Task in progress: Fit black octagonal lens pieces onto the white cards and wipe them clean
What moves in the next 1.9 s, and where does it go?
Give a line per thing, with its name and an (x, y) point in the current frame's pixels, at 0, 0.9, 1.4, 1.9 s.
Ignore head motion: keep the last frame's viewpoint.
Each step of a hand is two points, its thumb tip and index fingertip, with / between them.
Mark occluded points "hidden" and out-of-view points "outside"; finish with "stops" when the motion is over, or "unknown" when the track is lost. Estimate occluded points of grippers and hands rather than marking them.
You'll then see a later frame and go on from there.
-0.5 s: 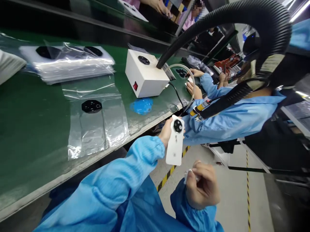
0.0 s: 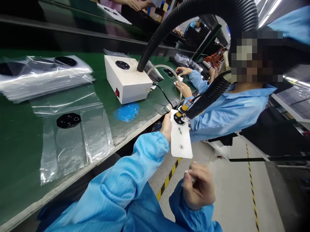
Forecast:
white card with black octagonal lens: (181, 134) outside outside outside
small white wiping cloth: (191, 169) (100, 208) (83, 215) (64, 224)
left hand: (179, 110)/(186, 114) outside/(60, 174) outside/(20, 187) outside/(5, 190)
right hand: (187, 172)/(188, 174) (100, 211)/(96, 219) unknown

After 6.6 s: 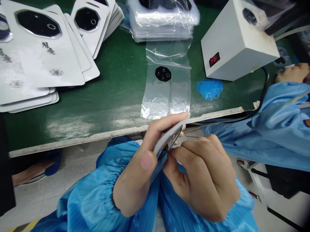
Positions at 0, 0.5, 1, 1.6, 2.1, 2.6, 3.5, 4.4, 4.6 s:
white card with black octagonal lens: (164, 152) (161, 166) (161, 169) (162, 156) (171, 154) (162, 164) (158, 174) (159, 155) (166, 152)
small white wiping cloth: (179, 165) (196, 175) (194, 176) (184, 166) (186, 166) (191, 171) (200, 182) (187, 167) (186, 166)
left hand: (152, 141)/(186, 116) (139, 120)/(181, 113) (135, 125)/(180, 112) (151, 145)/(185, 117) (161, 169)/(189, 117) (134, 127)/(180, 111) (127, 128)/(177, 114) (143, 143)/(180, 117) (151, 158)/(182, 119)
right hand: (175, 153)/(170, 159) (178, 162)/(180, 169) (181, 161)/(180, 166) (173, 154)/(170, 164) (171, 151)/(172, 161) unknown

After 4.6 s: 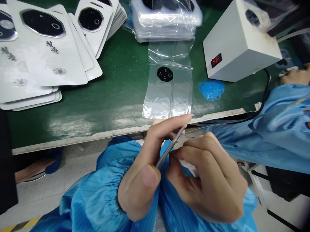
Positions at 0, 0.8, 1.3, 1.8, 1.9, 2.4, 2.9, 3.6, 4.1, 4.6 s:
white card with black octagonal lens: (169, 151) (165, 161) (166, 169) (163, 170) (162, 170) (162, 159) (170, 155) (171, 156) (161, 164) (162, 165)
small white wiping cloth: (188, 166) (200, 176) (208, 178) (204, 175) (202, 173) (190, 169) (189, 167) (189, 167) (203, 177) (203, 176)
left hand: (155, 157)/(185, 119) (142, 133)/(185, 112) (131, 129)/(178, 105) (133, 125)/(179, 111) (134, 128)/(176, 109) (142, 136)/(181, 115) unknown
right hand: (175, 152)/(173, 162) (182, 163)/(182, 172) (188, 167)/(189, 174) (185, 164)/(188, 170) (187, 162)/(189, 168) (174, 155)/(173, 166) (173, 153)/(173, 163) (174, 152)/(173, 163) (187, 166)/(190, 172) (186, 167)/(187, 172)

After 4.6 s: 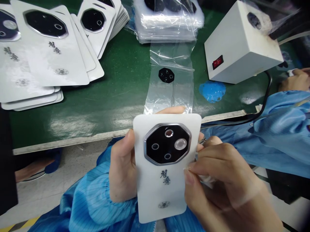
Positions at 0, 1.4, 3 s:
white card with black octagonal lens: (165, 169) (162, 161) (168, 146)
small white wiping cloth: (204, 179) (199, 168) (199, 153)
left hand: (133, 127)/(178, 106) (143, 122)/(178, 107) (152, 110)/(180, 101)
right hand: (187, 170)/(189, 175) (187, 160)/(186, 165) (189, 148)/(187, 151)

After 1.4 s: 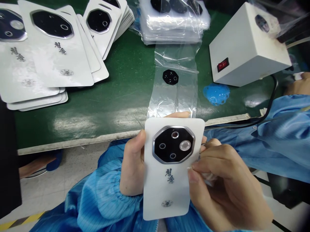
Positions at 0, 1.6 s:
white card with black octagonal lens: (170, 169) (175, 153)
small white wiping cloth: (206, 176) (206, 160)
left hand: (149, 126)/(186, 113) (158, 114)/(187, 106)
right hand: (193, 167)/(194, 173) (195, 154)/(194, 157)

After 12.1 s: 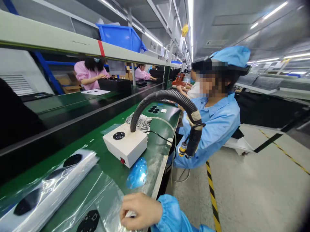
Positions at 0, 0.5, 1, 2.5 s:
small white wiping cloth: (131, 215) (129, 216) (132, 192) (132, 192)
right hand: (121, 227)/(123, 223) (120, 223)/(120, 220) outside outside

